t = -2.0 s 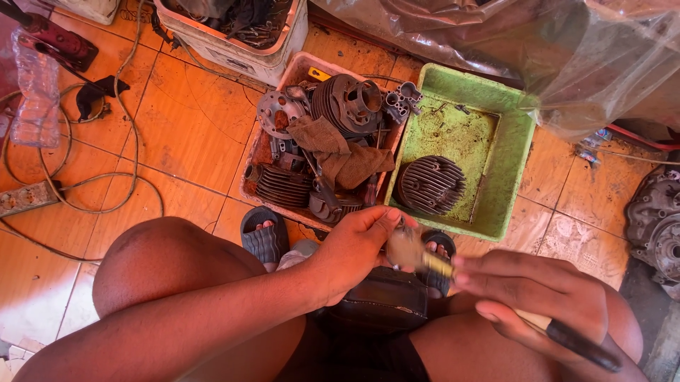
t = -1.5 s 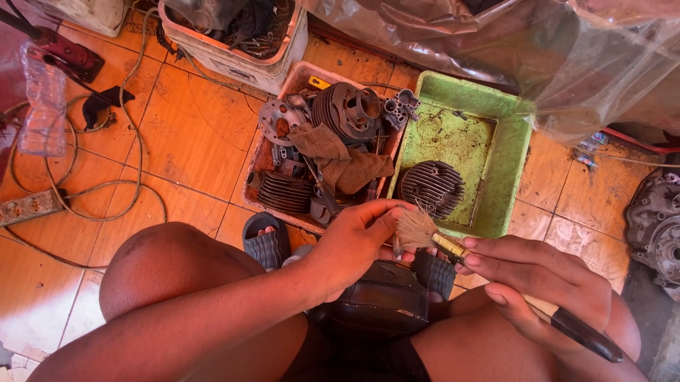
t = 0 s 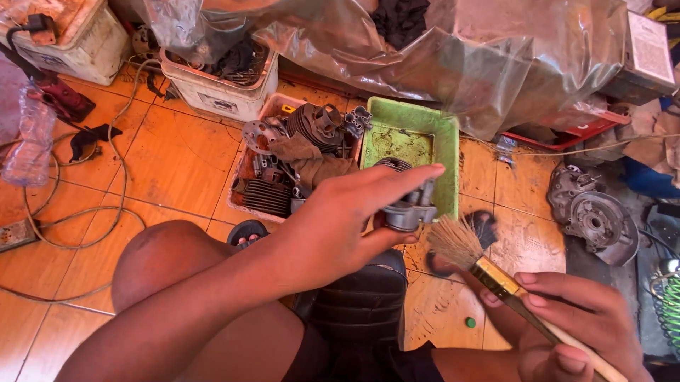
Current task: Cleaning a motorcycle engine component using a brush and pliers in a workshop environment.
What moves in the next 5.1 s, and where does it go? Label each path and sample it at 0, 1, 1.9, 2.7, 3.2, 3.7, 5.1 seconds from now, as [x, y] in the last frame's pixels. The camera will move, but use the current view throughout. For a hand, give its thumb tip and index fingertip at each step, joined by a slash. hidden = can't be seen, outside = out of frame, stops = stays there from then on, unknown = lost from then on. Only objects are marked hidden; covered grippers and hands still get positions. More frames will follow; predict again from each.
wooden paintbrush with black tip: [523, 300] [418, 204] [402, 262] [415, 230] [416, 216] [416, 215] [497, 288]
small metal engine component: [408, 210] [342, 161] [373, 205] [348, 190] [348, 178] [356, 170] [403, 206]
left hand: [403, 240]/[435, 163] [357, 181]/[358, 146] [386, 210]/[383, 192] [361, 199]/[357, 182] [361, 187]/[358, 168] [360, 188]/[366, 150] [398, 218]/[412, 192]
right hand: [577, 345]/[531, 296] [459, 222]/[433, 205] [411, 292]/[396, 278] [432, 241]/[407, 237] [430, 225]/[406, 224] [431, 223]/[410, 222] [560, 330]/[526, 276]

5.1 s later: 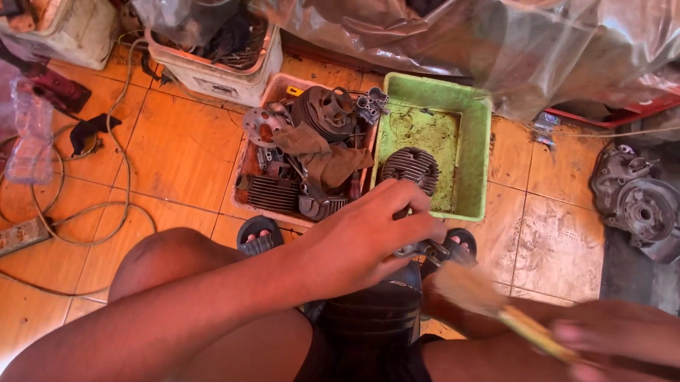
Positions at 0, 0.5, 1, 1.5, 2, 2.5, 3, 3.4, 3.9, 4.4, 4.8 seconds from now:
wooden paintbrush with black tip: [528, 328] [513, 261] [481, 214] [502, 171] [526, 178] [539, 179] [483, 209] [477, 207] [487, 201] [591, 233] outside
small metal engine component: [422, 247] [409, 218] [389, 205] [385, 195] [387, 185] [392, 195] [390, 214] [394, 216] [390, 215] [431, 236] [484, 289]
left hand: [414, 257]/[434, 236] [406, 232]/[417, 209] [375, 218]/[399, 195] [385, 209]/[405, 168] [393, 209]/[415, 134] [389, 217]/[420, 151] [383, 234]/[419, 174] [386, 240]/[419, 178] [393, 239]/[418, 180] [433, 261]/[453, 216] [492, 305]/[498, 278]
right hand: outside/[567, 324] [482, 264]/[460, 247] [454, 225]/[443, 223] [473, 171]/[459, 172] [508, 184]/[487, 180] [517, 192]/[487, 188] [462, 232]/[447, 214] [457, 232]/[437, 215] [474, 219]/[455, 211] [570, 249]/[553, 231] [670, 287]/[644, 287]

